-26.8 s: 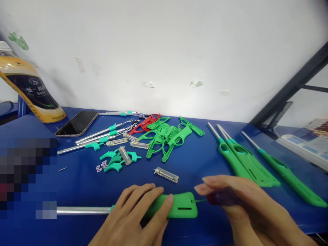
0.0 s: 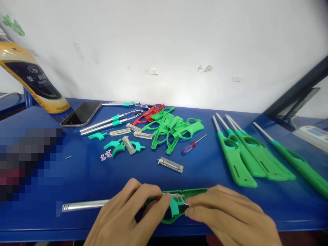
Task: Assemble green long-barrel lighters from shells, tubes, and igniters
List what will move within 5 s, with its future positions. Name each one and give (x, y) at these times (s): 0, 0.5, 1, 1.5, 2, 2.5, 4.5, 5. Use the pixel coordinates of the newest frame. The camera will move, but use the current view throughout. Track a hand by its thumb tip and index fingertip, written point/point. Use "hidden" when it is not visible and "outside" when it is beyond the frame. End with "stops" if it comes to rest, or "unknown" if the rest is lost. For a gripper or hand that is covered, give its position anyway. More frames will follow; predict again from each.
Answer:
metal tube with teal collar and igniter wires: (104, 203) (103, 203) (99, 203) (99, 204) (103, 203) (108, 200) (112, 203) (122, 200)
right hand: (202, 226)/(186, 218) (202, 219)/(184, 212) (201, 217)/(185, 215) (202, 217)/(187, 213) (199, 221)/(183, 212) (199, 225)/(183, 214) (191, 209)/(184, 202) (192, 206)/(187, 200)

